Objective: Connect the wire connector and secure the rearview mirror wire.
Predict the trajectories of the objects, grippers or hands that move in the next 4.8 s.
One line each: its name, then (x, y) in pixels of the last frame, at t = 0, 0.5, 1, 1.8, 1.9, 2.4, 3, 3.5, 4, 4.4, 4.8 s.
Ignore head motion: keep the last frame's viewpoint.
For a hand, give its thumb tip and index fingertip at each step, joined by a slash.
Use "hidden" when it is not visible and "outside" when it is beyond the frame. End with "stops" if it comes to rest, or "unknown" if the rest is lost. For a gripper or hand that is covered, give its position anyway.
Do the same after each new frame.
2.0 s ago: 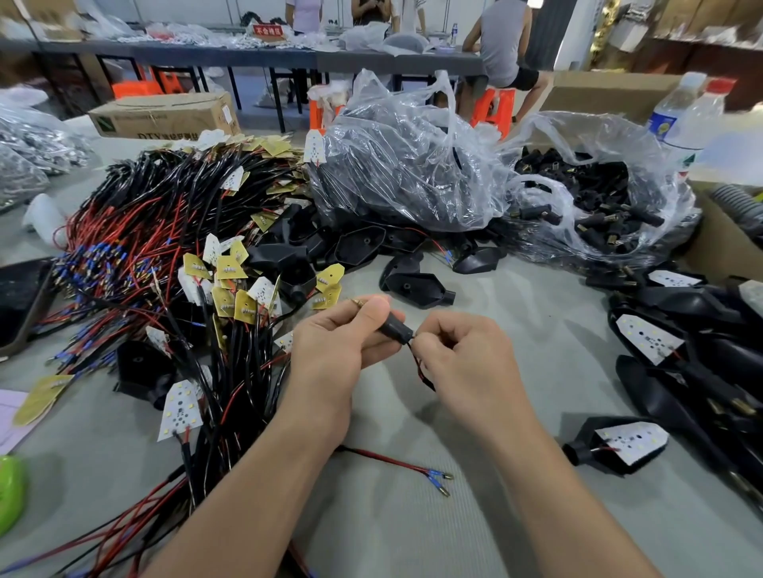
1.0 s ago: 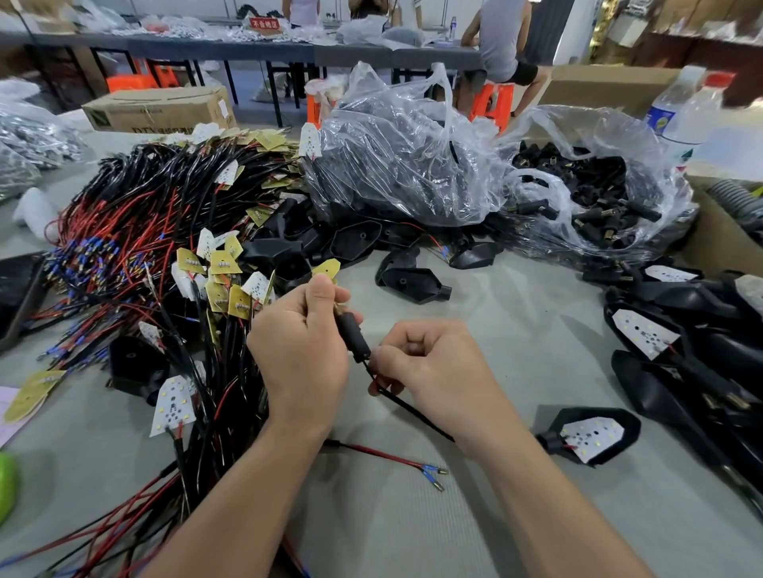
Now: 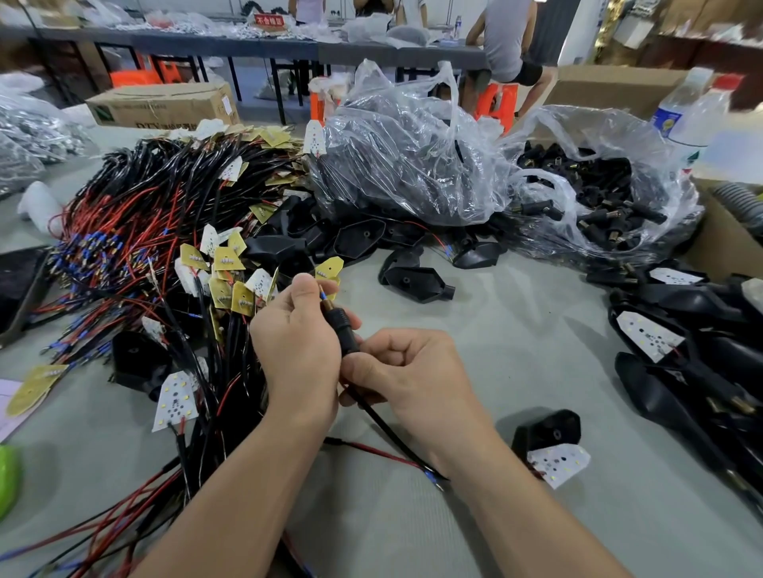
black mirror housing with white LED board and wire: (551, 447) (571, 457) (546, 481) (444, 360) (449, 352) (402, 333) (387, 329) (390, 333) (386, 335) (384, 341) (385, 332)
black connector stem: (341, 330) (367, 322) (335, 357) (459, 274) (476, 276) (462, 312) (450, 312) (446, 314) (451, 324) (440, 329) (437, 318)
left hand: (298, 276)/(338, 294) (345, 272)/(367, 289) (280, 276)/(298, 283) (391, 295)/(377, 259) (438, 344)/(432, 305) (396, 326)/(422, 313) (383, 310)/(412, 301) (383, 311)/(413, 319) (381, 310)/(399, 331) (378, 314)/(398, 324) (379, 309)/(394, 292)
right hand: (340, 366)/(350, 375) (362, 336)/(362, 367) (319, 368)/(354, 375) (433, 295)/(425, 309) (450, 289)/(439, 295) (450, 312)/(442, 301) (459, 327)/(452, 300) (459, 307)/(455, 312) (460, 348)/(447, 312) (446, 352)/(431, 318) (436, 340)/(429, 308)

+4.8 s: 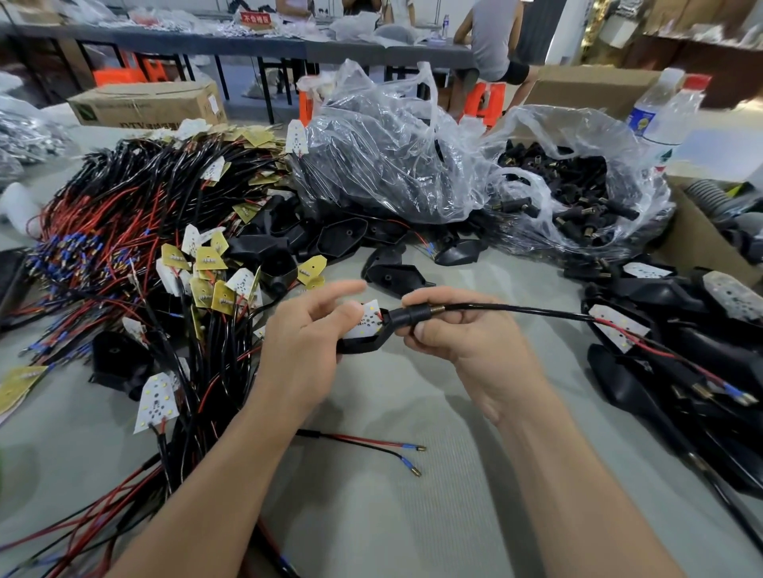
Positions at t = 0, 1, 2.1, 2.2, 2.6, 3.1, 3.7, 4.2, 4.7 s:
black mirror housing with white LED board and wire: (364, 328) (369, 315) (384, 303) (389, 297) (375, 314) (383, 310) (389, 303) (586, 293) (656, 296)
black connector stem: (414, 313) (419, 312) (435, 301) (444, 297) (429, 308) (435, 306) (446, 309) (654, 328) (702, 334)
left hand: (357, 305)/(372, 289) (353, 296)/(360, 300) (361, 290)/(358, 278) (359, 292)/(352, 282) (363, 294)/(364, 294) (358, 297)/(357, 277) (360, 279)/(393, 314) (541, 264)/(551, 282) (534, 370)/(547, 360)
right hand: (413, 334)/(405, 303) (413, 330)/(414, 299) (422, 318)/(421, 290) (432, 314)/(431, 288) (417, 320)/(416, 297) (423, 324)/(428, 298) (431, 327)/(424, 298) (663, 344)/(662, 351) (551, 417)/(536, 364)

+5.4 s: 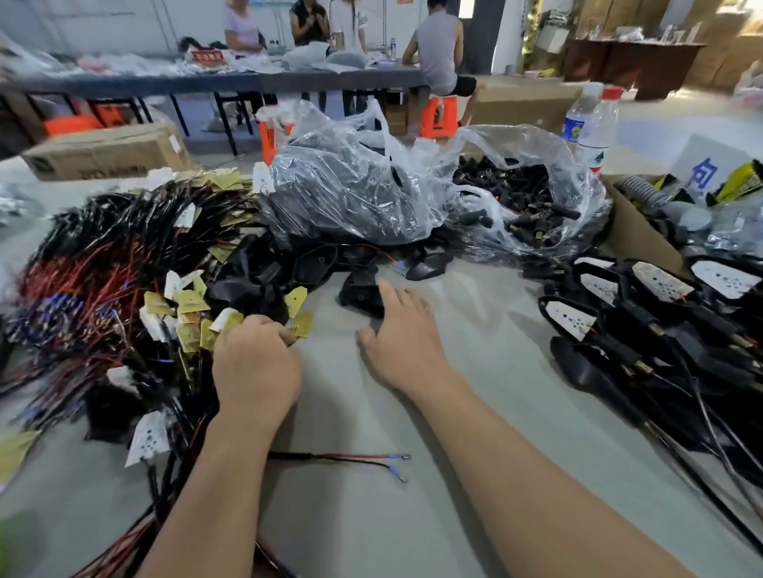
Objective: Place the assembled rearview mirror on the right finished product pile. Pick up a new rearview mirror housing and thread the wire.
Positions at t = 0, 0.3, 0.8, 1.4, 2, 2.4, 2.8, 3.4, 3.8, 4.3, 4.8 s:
black mirror housing shell: (365, 299) (371, 319) (369, 330) (369, 330) (369, 330) (374, 336) (368, 342) (368, 349) (382, 351) (370, 333) (372, 328)
black cable with white LED board: hidden hidden (341, 343) (442, 287) (437, 281) (469, 266) (483, 274) (511, 318) (518, 314) stops
left hand: (287, 348)/(291, 344) (284, 334)/(280, 339) (339, 308)/(350, 308) (380, 347)/(394, 366) (360, 318)/(355, 339) (377, 344)/(350, 294) (362, 342)/(374, 330) (368, 336)/(375, 342) (376, 372)/(383, 335) (381, 358)/(376, 313) (387, 349)/(370, 296)
right hand: (367, 326)/(381, 287) (386, 339)/(380, 337) (320, 370)/(334, 396) (408, 326)/(404, 333) (423, 315)/(422, 314) (436, 299)/(434, 309) (437, 311)/(442, 301) (411, 318)/(417, 318) (427, 314)/(434, 313) (427, 315)/(431, 318) (423, 328)/(421, 324)

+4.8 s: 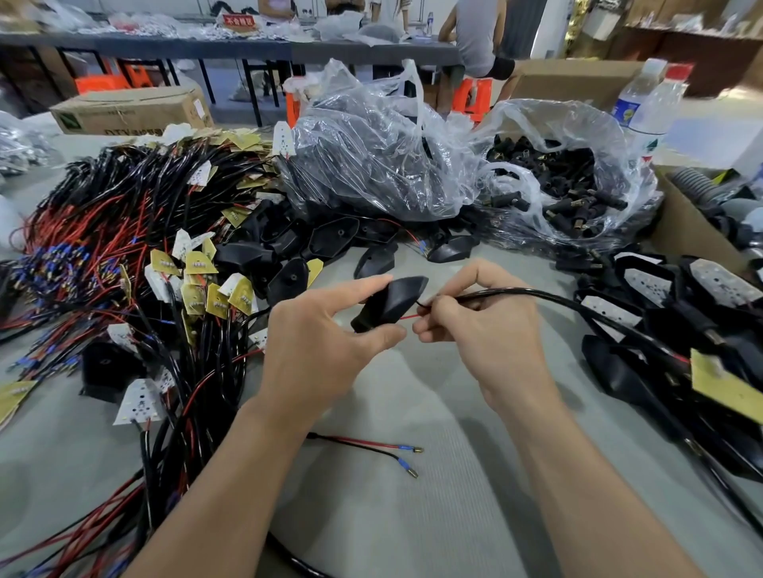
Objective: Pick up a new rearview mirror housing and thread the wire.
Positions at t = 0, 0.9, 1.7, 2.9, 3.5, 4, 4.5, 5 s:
black mirror housing shell: (391, 303) (401, 301) (393, 292) (418, 319) (494, 298) (455, 317) (444, 311) (483, 297)
black cable with white LED board: (558, 300) (532, 296) (525, 334) (514, 308) (390, 283) (411, 331) (380, 329) (376, 285)
left hand: (404, 330)/(390, 270) (400, 330)/(398, 282) (388, 316)/(390, 276) (364, 332)/(371, 315) (247, 298)/(265, 261) (402, 327)/(407, 304) (388, 330)/(395, 341) (350, 284)/(365, 315)
right hand: (444, 311)/(444, 306) (439, 269)/(426, 284) (409, 300)/(405, 324) (415, 317)/(421, 303) (494, 289)/(493, 292) (467, 306)/(457, 298) (454, 304)/(443, 292) (492, 298)/(491, 293)

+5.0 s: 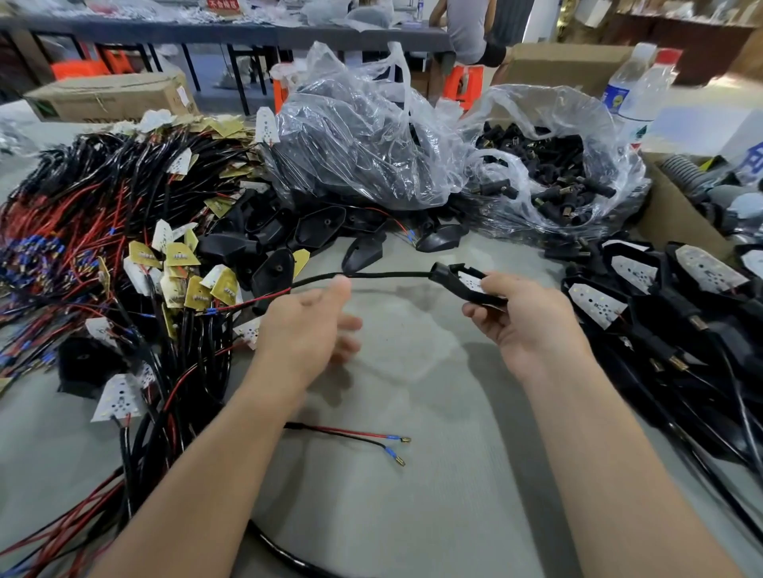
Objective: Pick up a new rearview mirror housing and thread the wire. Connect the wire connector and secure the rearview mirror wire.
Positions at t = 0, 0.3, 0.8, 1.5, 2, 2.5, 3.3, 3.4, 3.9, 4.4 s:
black mirror housing shell: (471, 286) (435, 381) (377, 542) (333, 562) (333, 555) (333, 565) (335, 567) (335, 565) (334, 556) (332, 548)
black cable with white LED board: (364, 275) (343, 328) (381, 396) (364, 423) (360, 420) (359, 434) (356, 429) (357, 429) (343, 441) (338, 443)
black connector stem: hidden hidden hidden hidden hidden hidden (402, 292) (414, 282) (429, 293) (436, 298)
black connector stem: hidden hidden hidden hidden hidden hidden hidden (415, 306) (443, 335) (443, 335)
assembled black mirror with stem and wire: (597, 304) (597, 304) (597, 304) (597, 304) (583, 302) (572, 300) (552, 311) stops
left hand: (336, 274)/(352, 306) (308, 269)/(325, 285) (407, 339)/(397, 367) (376, 301)/(392, 304) (378, 312)/(374, 303) (389, 323)/(397, 302) (364, 314)/(364, 318) (363, 316)/(364, 318) (370, 307)/(378, 306) (368, 311)/(379, 308)
right hand: (480, 287)/(479, 282) (429, 378)/(424, 364) (406, 284)/(396, 300) (373, 320)/(376, 345) (511, 267)/(514, 272) (581, 275)/(600, 275) (416, 298)/(397, 295) (417, 287)/(402, 276) (425, 306)/(429, 287) (428, 317)/(417, 285)

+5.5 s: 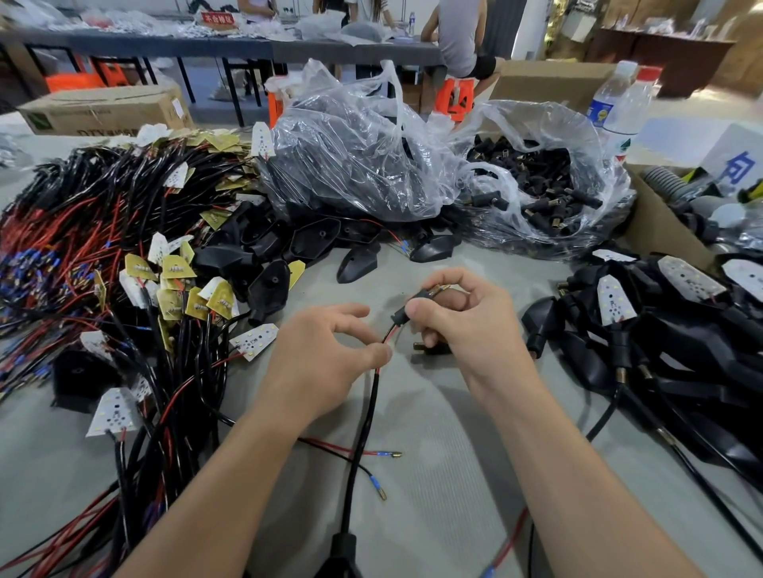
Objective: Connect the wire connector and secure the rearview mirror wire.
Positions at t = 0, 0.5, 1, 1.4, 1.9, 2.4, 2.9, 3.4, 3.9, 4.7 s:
black mirror housing shell: (341, 563) (344, 560) (380, 572) (386, 577) (384, 577) outside outside (371, 577) (373, 575) outside
black cable with white LED board: (364, 435) (366, 431) (385, 441) (402, 449) (380, 443) (402, 445) (363, 442) (353, 441) (362, 440) (370, 441)
black connector stem: (411, 309) (403, 319) (408, 347) (404, 361) (366, 322) (367, 329) (331, 321) (330, 322) (348, 320) (350, 311)
left hand: (391, 349)/(387, 342) (399, 345)/(391, 325) (397, 369)/(410, 342) (403, 359)/(410, 352) (362, 315)/(371, 291) (346, 298)/(362, 307) (308, 285)/(308, 304) (310, 275)/(313, 285) (326, 285)/(328, 303) (328, 283)/(334, 296)
right hand: (407, 311)/(423, 293) (421, 288)/(408, 299) (429, 271)/(414, 287) (427, 270)/(413, 297) (396, 315)/(396, 315) (400, 314)/(389, 303) (397, 333)/(369, 334) (403, 352)/(384, 353) (369, 338)/(374, 359) (373, 310)/(372, 332)

